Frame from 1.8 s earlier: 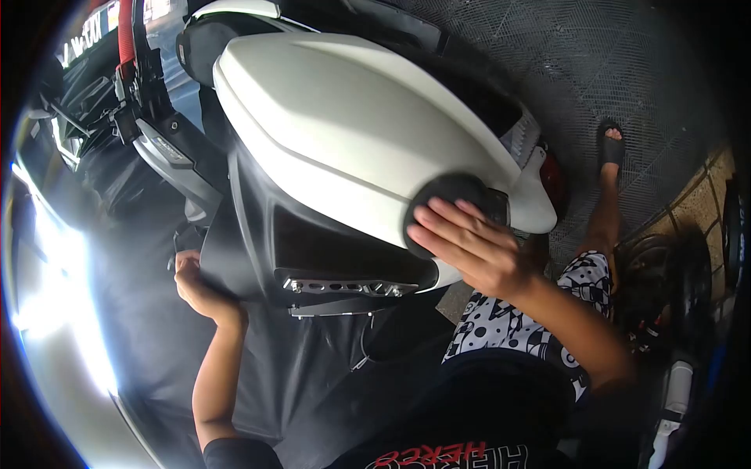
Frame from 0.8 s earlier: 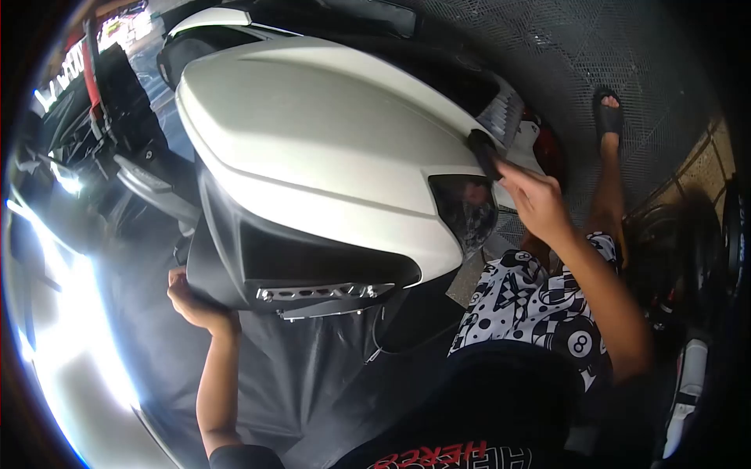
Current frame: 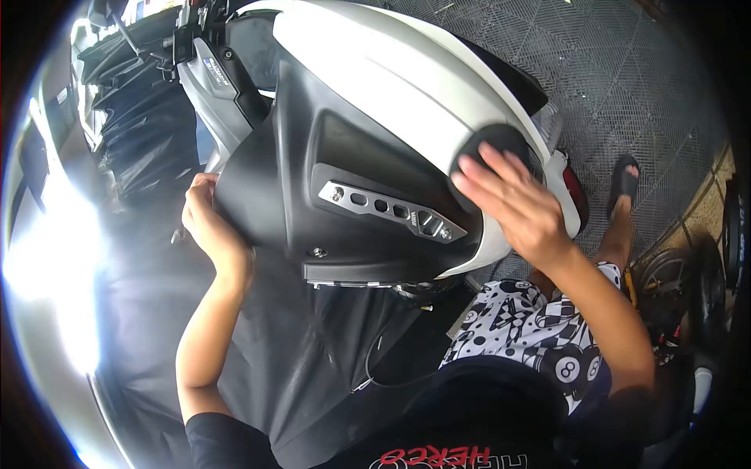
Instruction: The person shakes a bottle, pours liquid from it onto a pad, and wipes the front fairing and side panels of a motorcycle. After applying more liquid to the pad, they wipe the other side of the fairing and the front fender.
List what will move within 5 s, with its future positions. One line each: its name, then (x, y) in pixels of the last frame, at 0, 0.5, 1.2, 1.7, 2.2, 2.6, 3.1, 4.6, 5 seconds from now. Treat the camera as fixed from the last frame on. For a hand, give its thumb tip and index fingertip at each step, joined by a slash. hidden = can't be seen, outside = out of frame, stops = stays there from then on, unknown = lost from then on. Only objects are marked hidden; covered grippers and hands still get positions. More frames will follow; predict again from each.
round black applicator pad: (493, 164) (448, 149) (519, 138) (523, 153) (516, 143) (528, 167) (541, 113) (457, 88) (411, 71)
left hand: (200, 186)/(223, 183) (199, 178)/(221, 174) (198, 188)/(219, 189) (194, 186)/(211, 179) (191, 193)/(197, 184) (183, 192)/(192, 181) (189, 190)/(197, 180) (194, 192)/(208, 196) (193, 202)/(208, 206)
right hand: (488, 196)/(460, 178) (456, 177)/(426, 160) (523, 151)/(511, 130) (528, 170)/(523, 156) (521, 169)/(515, 148) (532, 192)/(531, 173) (544, 150)/(544, 126) (461, 93)/(441, 81) (408, 75)/(388, 63)

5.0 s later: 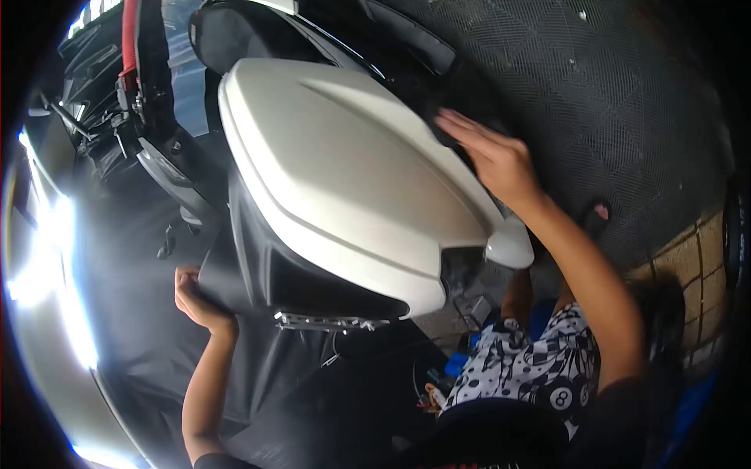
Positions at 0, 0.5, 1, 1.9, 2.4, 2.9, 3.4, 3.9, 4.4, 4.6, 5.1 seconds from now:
round black applicator pad: (455, 127) (481, 167) (460, 114) (447, 117) (451, 111) (542, 159) (440, 97) (464, 150) (223, 18) (185, 44) (533, 318)
left hand: (182, 277)/(198, 276) (183, 280)/(202, 280) (194, 274)/(195, 268) (191, 284)/(194, 276) (184, 287)/(185, 271) (194, 283)/(182, 272) (189, 277)/(202, 276) (179, 279)/(201, 279) (159, 283)/(186, 283) (152, 289)/(172, 289) (170, 344)/(141, 323)
right hand: (448, 129)/(426, 109) (486, 184)/(466, 171) (468, 121)/(449, 105) (458, 127)/(449, 115) (465, 128)/(458, 113) (537, 171)/(538, 158) (443, 98)/(434, 87) (471, 164)/(447, 138) (212, 31)/(234, 22) (181, 57)/(189, 43) (527, 331)/(503, 319)

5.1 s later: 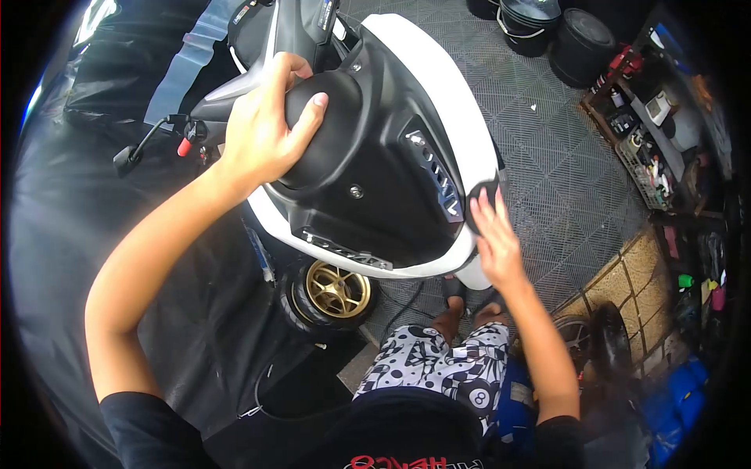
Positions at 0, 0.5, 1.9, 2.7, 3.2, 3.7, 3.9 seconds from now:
round black applicator pad: (485, 206) (460, 162) (481, 296) (393, 256) (341, 232) (289, 171) (293, 161)
left hand: (322, 94)/(306, 71) (294, 88)/(297, 85) (443, 155)/(447, 136) unknown
right hand: (479, 233)/(471, 200) (452, 185)/(449, 154) (464, 301)/(485, 293) unknown

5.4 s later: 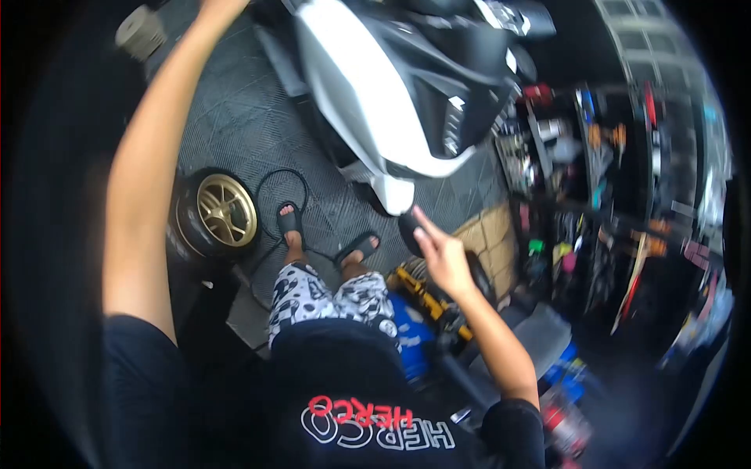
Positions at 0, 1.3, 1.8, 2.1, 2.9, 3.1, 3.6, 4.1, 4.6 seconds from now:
round black applicator pad: hidden (589, 204) (612, 203) (632, 191) (637, 164) (636, 164) (639, 162) (648, 168) (645, 193)
small brown bottle with white label: hidden (661, 138) (661, 138) (664, 157) (652, 163) (654, 164) (658, 163) (655, 158) (670, 143)

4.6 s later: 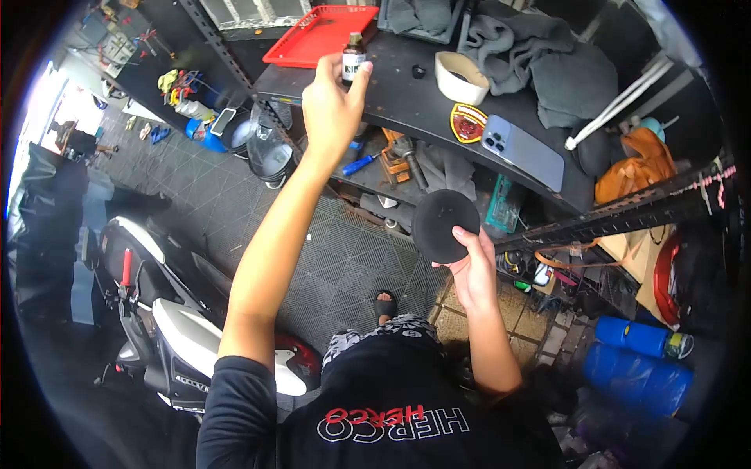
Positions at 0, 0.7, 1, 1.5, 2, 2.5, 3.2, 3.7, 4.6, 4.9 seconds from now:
round black applicator pad: (446, 226) (381, 237) (239, 301) (196, 434) (161, 419) (161, 389) (199, 396) (224, 403) (208, 377) (210, 387)
small brown bottle with white label: (353, 60) (342, 87) hidden hidden hidden hidden hidden hidden hidden hidden
left hand: (371, 70)/(348, 63) (318, 148)/(295, 127) (289, 352)/(280, 345) (329, 427)/(332, 426) (294, 427)/(297, 426) (308, 418)/(299, 421) (308, 421)/(300, 422) (315, 416)/(308, 420) (302, 426)/(298, 427) (300, 427)/(297, 427)
right hand: (458, 227)/(449, 213) (391, 245)/(381, 215) (241, 308)/(222, 275) (183, 429)/(188, 430) (152, 423)/(154, 413) (164, 389)/(162, 390) (196, 397)/(199, 396) (220, 403)/(223, 402) (210, 379)/(212, 376) (215, 389)/(216, 387)

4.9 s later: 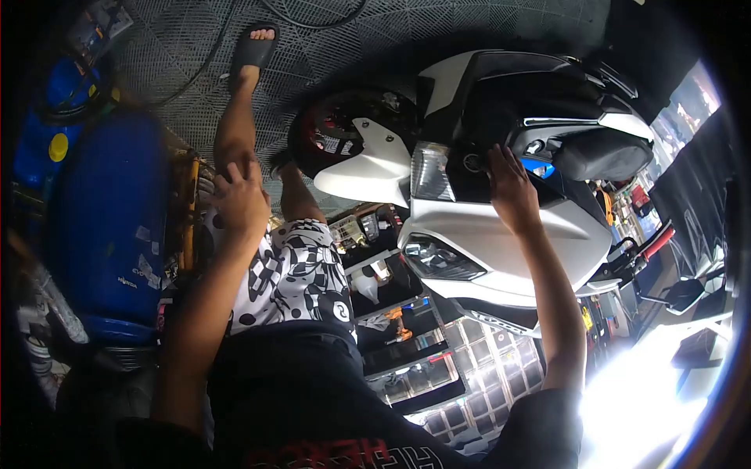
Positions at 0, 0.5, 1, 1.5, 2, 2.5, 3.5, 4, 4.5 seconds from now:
round black applicator pad: (501, 162) (520, 215) (487, 193) (519, 204) (570, 232) (562, 223) (381, 223) (452, 352) (563, 287)
left hand: (259, 195)/(247, 156) (252, 183)/(238, 151) (195, 179)/(197, 178) (175, 156)/(181, 154) (167, 134)/(175, 129) (172, 163)/(177, 159) (157, 197)/(161, 195) (313, 156)/(299, 135) (651, 246)/(652, 259)
right hand: (486, 170)/(487, 146) (513, 224)/(512, 197) (483, 209)/(479, 181) (514, 221)/(515, 193) (559, 241)/(568, 221) (546, 227)/(560, 210) (371, 223)/(369, 216) (432, 355)/(459, 354) (558, 282)/(575, 284)

